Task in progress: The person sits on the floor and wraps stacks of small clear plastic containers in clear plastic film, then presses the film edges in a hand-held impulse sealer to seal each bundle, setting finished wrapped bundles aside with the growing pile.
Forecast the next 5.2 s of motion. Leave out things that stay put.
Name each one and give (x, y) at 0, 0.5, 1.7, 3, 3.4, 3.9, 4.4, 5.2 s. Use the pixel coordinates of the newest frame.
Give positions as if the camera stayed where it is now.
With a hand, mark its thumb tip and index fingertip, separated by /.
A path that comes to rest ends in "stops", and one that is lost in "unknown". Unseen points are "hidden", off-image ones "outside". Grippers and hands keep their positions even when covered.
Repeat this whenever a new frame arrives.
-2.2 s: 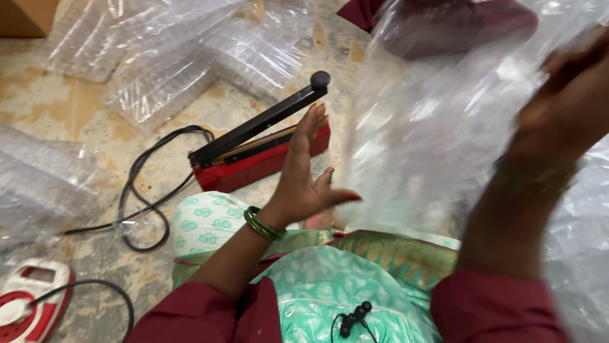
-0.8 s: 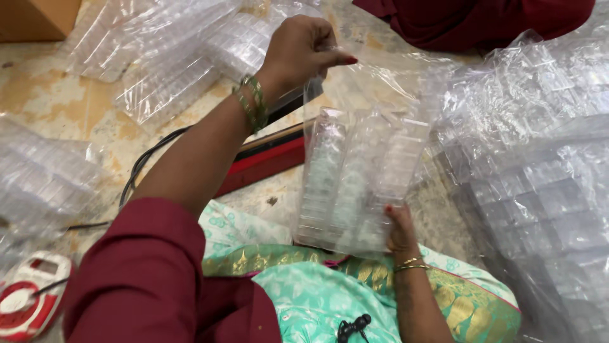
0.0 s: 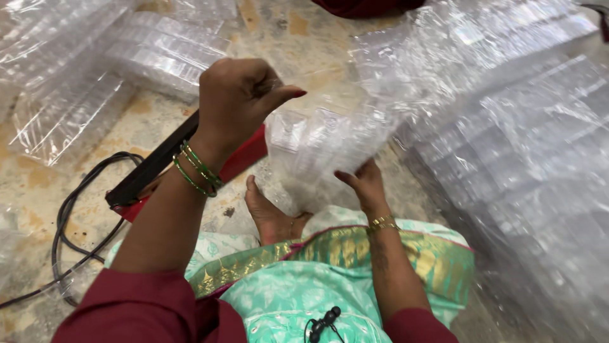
clear bag of small plastic containers: (324, 152) (298, 148) (289, 147) (281, 160) (281, 164) (292, 148) (298, 151) (365, 132)
left hand: (299, 93)/(262, 94) (290, 112)/(264, 114) (237, 116)/(235, 105) (259, 140)/(254, 134) (257, 136)/(252, 134) (249, 133)/(238, 128) (261, 131)/(247, 104) (382, 92)/(352, 86)
right hand: (336, 175)/(348, 154) (346, 145)/(354, 130) (373, 141)/(384, 141) (297, 136)/(288, 96) (276, 142)/(259, 107) (343, 120)/(350, 96) (371, 99)/(378, 93) (319, 182)/(319, 163)

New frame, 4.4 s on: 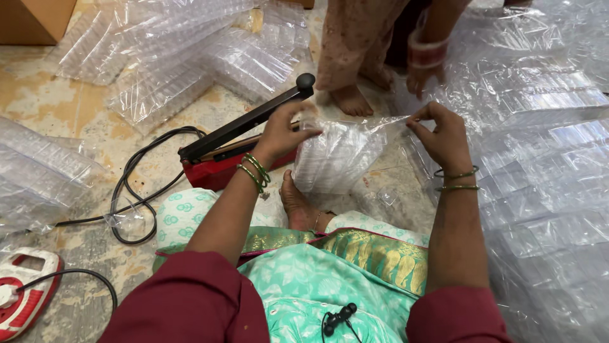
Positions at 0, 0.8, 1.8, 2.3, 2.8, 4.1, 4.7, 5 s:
clear bag of small plastic containers: (341, 154) (401, 151) (351, 161) (309, 185) (294, 193) (292, 188) stops
red and black impulse sealer: (243, 151) (243, 151) (243, 151) (243, 151) (243, 151) (256, 147) stops
left hand: (318, 127)/(313, 104) (434, 100)/(410, 94) (308, 93)/(299, 95) (246, 127)/(239, 131) (251, 123)/(238, 128) (237, 145)/(236, 147) (238, 153)/(231, 157) (237, 154)/(229, 159)
right hand: (411, 123)/(418, 120) (348, 192)/(350, 176) (379, 190)/(372, 181) (351, 197)/(344, 190) (334, 212)/(331, 208) (320, 113)/(323, 115) (311, 121)/(320, 125) (307, 121)/(318, 126)

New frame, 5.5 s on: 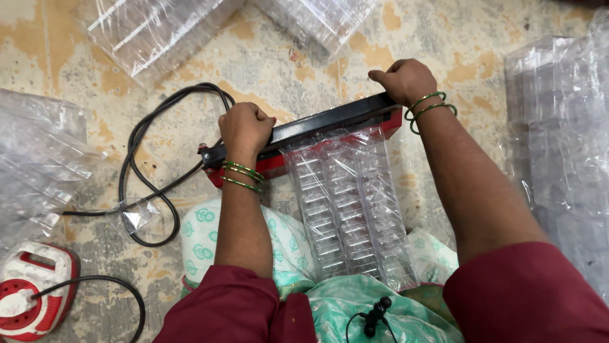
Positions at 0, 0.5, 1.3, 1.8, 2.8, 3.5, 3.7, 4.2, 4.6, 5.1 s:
clear bag of small plastic containers: (347, 205) (347, 205) (395, 210) outside hidden hidden hidden hidden hidden hidden
clear bag of small plastic containers: hidden hidden hidden hidden hidden outside outside (429, 254) (446, 252) (418, 238)
left hand: (274, 119)/(264, 125) (277, 88)/(270, 93) (370, 218)/(338, 173) (355, 175)/(358, 157) (338, 203)/(333, 181) (332, 205)/(329, 189) (395, 229)/(382, 168) outside/(421, 314) (411, 299)/(421, 286) outside/(385, 297)
right hand: (372, 75)/(390, 81) (410, 132)/(419, 115) (428, 257)/(445, 222) outside (608, 254)/(601, 241) outside unknown

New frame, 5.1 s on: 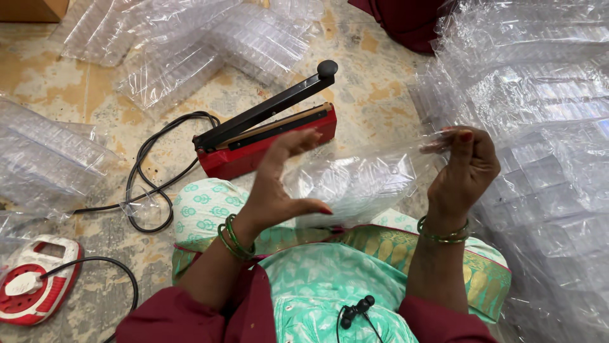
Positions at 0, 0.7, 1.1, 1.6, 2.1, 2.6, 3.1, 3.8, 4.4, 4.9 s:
clear bag of small plastic containers: (357, 183) (354, 158) (394, 142) (371, 142) (336, 172) (307, 180) (308, 174) (310, 179) stops
red and black impulse sealer: (266, 135) (266, 135) (266, 135) (266, 135) (266, 135) (266, 135) (267, 134) (271, 148) stops
left hand: (322, 201)/(309, 156) (325, 114)/(326, 115) (361, 59)/(347, 63) (333, 84)/(325, 88) (278, 100)/(272, 105) (268, 114)/(257, 118) (268, 123)/(260, 127) (268, 134)/(262, 139) stops
right hand: (469, 132)/(452, 133) (349, 214)/(352, 195) (420, 194)/(419, 182) (407, 190)/(399, 187) (379, 195)/(369, 194) (351, 214)/(354, 213) (324, 59)/(327, 78) (328, 95)/(327, 106) (323, 95)/(326, 106) (323, 94)/(328, 104)

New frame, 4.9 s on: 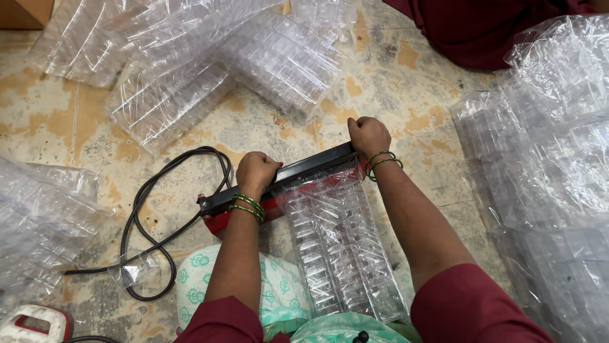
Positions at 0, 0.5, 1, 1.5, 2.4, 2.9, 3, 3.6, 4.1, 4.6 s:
red and black impulse sealer: (284, 188) (283, 186) (284, 181) (280, 174) (270, 168) stops
left hand: (281, 164)/(273, 169) (280, 163)/(273, 169) (282, 156)/(274, 160) (277, 153)/(265, 142) (295, 227)/(283, 208) (300, 229)/(277, 203) stops
right hand: (350, 120)/(355, 129) (349, 121)/(354, 129) (346, 112)/(355, 119) (384, 197)/(394, 185) (377, 235)/(376, 227) (375, 235)/(372, 228) (375, 235)/(372, 228) (384, 232)/(380, 223) stops

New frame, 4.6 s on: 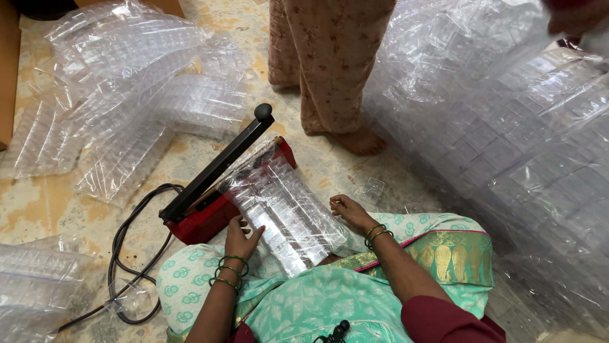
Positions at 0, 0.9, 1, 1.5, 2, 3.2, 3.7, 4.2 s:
clear bag of small plastic containers: (284, 212) (284, 212) (284, 212) (284, 212) (284, 212) (286, 204) (294, 208) (234, 143)
left hand: (266, 227)/(243, 214) (265, 226)/(242, 214) (265, 226)/(243, 214) (266, 226)/(244, 213) (267, 225)/(243, 212) (284, 242)/(264, 220) (292, 263)/(268, 228) (224, 192)/(204, 167)
right hand: (332, 204)/(330, 203) (331, 203)/(329, 202) (332, 203)/(329, 202) (331, 204)/(330, 203) (332, 206)/(329, 204) (337, 241)/(338, 201) (335, 251)/(332, 206) (331, 230)/(319, 206)

